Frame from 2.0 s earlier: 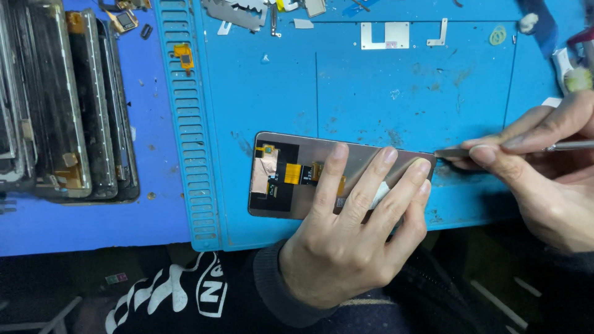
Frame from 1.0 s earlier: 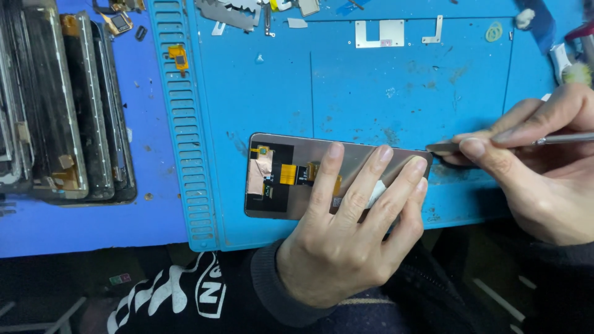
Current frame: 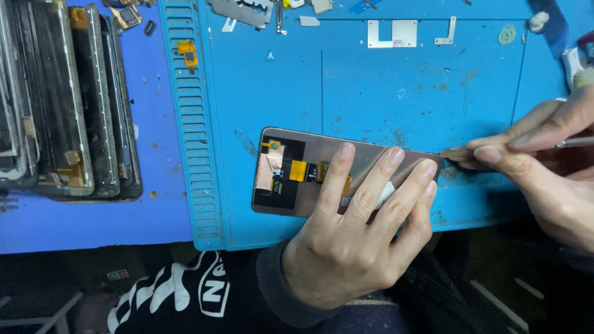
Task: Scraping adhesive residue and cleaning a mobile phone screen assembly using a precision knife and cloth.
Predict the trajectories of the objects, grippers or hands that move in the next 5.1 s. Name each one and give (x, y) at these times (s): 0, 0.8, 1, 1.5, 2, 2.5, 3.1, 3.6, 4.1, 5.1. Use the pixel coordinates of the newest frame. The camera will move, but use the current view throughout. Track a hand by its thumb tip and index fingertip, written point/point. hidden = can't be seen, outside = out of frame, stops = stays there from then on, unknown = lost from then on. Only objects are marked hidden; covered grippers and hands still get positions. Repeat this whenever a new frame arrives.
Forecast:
precision knife with silver handle: (536, 146) (528, 146) (521, 148) (530, 152) (530, 149) (525, 148) (535, 151) (523, 150) (511, 149) (461, 152)
left hand: (429, 206)/(416, 194) (428, 207)/(415, 197) (429, 208)/(417, 196) (429, 211)/(418, 197) (429, 210)/(419, 198) (428, 209)/(415, 195) (424, 213)/(415, 201) (429, 210)/(418, 196) (417, 220)/(431, 189) (416, 228)/(439, 194)
right hand: (488, 142)/(513, 141) (483, 145)/(516, 142) (479, 146)/(512, 141) (487, 147)/(520, 145) (483, 145)/(516, 150) (479, 144)/(511, 145) (485, 143)/(509, 147) (482, 142)/(516, 144) (500, 150)/(489, 143) (466, 158)/(460, 138)

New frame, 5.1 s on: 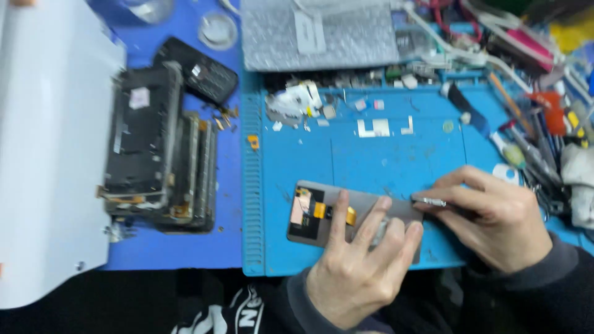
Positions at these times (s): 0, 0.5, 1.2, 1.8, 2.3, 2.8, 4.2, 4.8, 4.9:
phone screen assembly with orange flex cable: (355, 221) (352, 214) (346, 210) (349, 209) (353, 213) (355, 220) (368, 226) (358, 217) (356, 217)
precision knife with silver handle: (430, 200) (402, 169) (506, 270) (525, 197) (536, 158) (540, 158) (517, 162) (472, 171) (471, 175)
left hand: (406, 253)/(415, 225) (400, 247)/(412, 219) (389, 240)/(407, 216) (392, 237)/(408, 212) (405, 251)/(422, 220) (371, 260)/(339, 181) (371, 259)/(360, 203) (368, 260)/(353, 187) (367, 260)/(352, 187)
right hand: (436, 205)/(425, 190) (411, 190)/(419, 178) (491, 267)/(490, 259) (509, 213)/(498, 205) (471, 162)/(479, 151) (469, 165)/(473, 154) (481, 152)/(492, 153) (446, 171)/(467, 169) (443, 172)/(465, 174)

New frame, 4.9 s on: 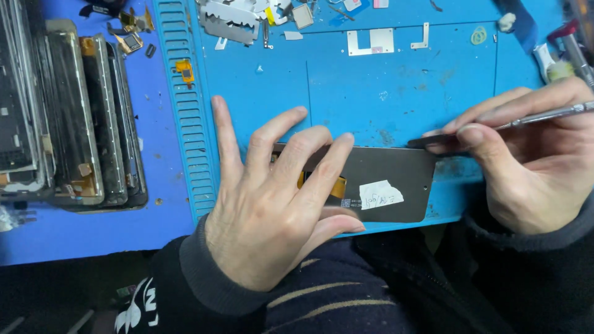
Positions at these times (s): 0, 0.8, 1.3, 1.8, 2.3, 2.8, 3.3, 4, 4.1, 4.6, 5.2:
phone screen assembly with orange flex cable: (349, 183) (346, 183) (342, 183) (343, 185) (341, 185) (341, 185) (338, 188) (337, 197) (342, 198) (352, 205) (353, 207)
precision knife with silver handle: (510, 125) (492, 135) (489, 129) (484, 131) (474, 132) (492, 134) (498, 136) (511, 135) (517, 140) (526, 151) (505, 145)
left hand: (359, 237)/(346, 142) (353, 236)/(345, 145) (351, 236)/(348, 148) (351, 235)/(348, 150) (349, 236)/(345, 151) (350, 235)/(344, 151) (351, 237)/(341, 152) (374, 236)/(331, 153) (377, 241)/(336, 155) (387, 234)/(373, 174) (382, 251)/(376, 179)
right hand: (470, 119)/(501, 122) (447, 126)/(465, 140) (450, 127)/(478, 126) (440, 127)/(467, 119) (429, 132)/(462, 123) (442, 137)/(475, 129) (465, 129)/(490, 127) (467, 128)/(502, 122) (470, 129)/(506, 130) (493, 141)/(505, 137) (454, 140)/(488, 132)

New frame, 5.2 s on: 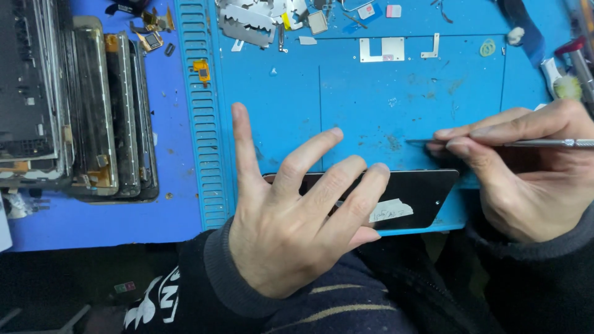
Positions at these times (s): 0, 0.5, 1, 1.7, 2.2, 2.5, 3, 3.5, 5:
phone screen assembly with orange flex cable: (357, 199) (347, 192) (343, 187) (340, 187) (341, 188) (343, 189) (342, 191) (336, 192) (336, 192)
precision knife with silver handle: (509, 143) (517, 129) (487, 138) (494, 146) (486, 136) (487, 146) (482, 144) (486, 147) (449, 139)
left hand: (384, 243)/(381, 171) (369, 240)/(363, 154) (367, 234)/(365, 155) (367, 231)/(362, 153) (365, 233)/(363, 157) (365, 234)/(363, 157) (368, 238)/(361, 160) (377, 231)/(336, 146) (364, 231)/(325, 182)
right hand: (459, 138)/(492, 130) (496, 113)/(514, 116) (447, 132)/(473, 134) (438, 142)/(446, 150) (447, 134)/(449, 143) (440, 144)/(450, 146) (440, 138)/(450, 148) (443, 143)/(451, 154) (398, 143)/(433, 133)

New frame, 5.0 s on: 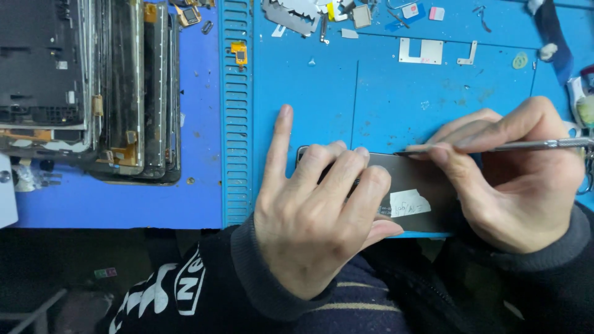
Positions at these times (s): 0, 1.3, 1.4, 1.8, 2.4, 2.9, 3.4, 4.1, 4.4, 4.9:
precision knife with silver handle: (499, 147) (493, 145) (497, 152) (506, 150) (501, 147) (488, 146) (496, 141) (491, 139) (471, 134) (484, 141)
left hand: (403, 233)/(371, 179) (344, 216)/(337, 153) (348, 216)/(340, 156) (361, 218)/(345, 161) (355, 219)/(344, 164) (356, 217)/(342, 165) (357, 219)/(342, 164) (349, 221)/(339, 170) (349, 223)/(339, 167) (340, 227)/(315, 158)
right hand: (441, 146)/(482, 139) (451, 141)/(475, 139) (457, 145)/(467, 152) (464, 141)/(496, 135) (461, 140)/(494, 133) (440, 142)/(482, 133) (448, 137)/(489, 130) (432, 137)/(469, 127) (408, 140)/(442, 127) (432, 141)/(471, 134)

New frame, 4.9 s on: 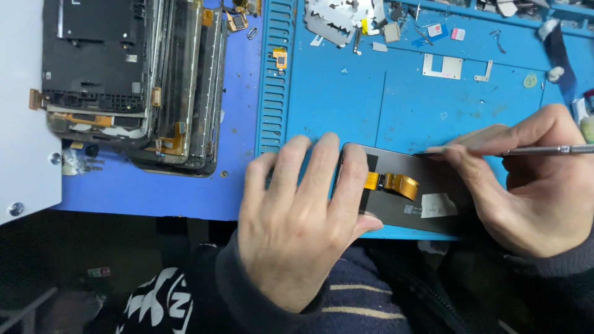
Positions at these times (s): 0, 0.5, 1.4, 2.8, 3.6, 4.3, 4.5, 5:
phone screen assembly with orange flex cable: (413, 191) (457, 191) stops
precision knife with silver handle: (509, 151) (539, 155) (552, 157) (559, 152) (537, 147) (560, 153) (542, 147) (550, 151)
left hand: (372, 224)/(354, 157) (385, 217)/(392, 166) (426, 236)/(439, 201) (429, 234)/(443, 200) (429, 235)/(438, 202) (428, 237)/(439, 203) stops
right hand: (458, 149)/(496, 144) (491, 148)/(528, 145) (509, 150)/(546, 144) (513, 146)/(550, 138) (490, 148)/(530, 137) (497, 152)/(536, 143) (493, 149)/(535, 140) (505, 146)/(547, 144)

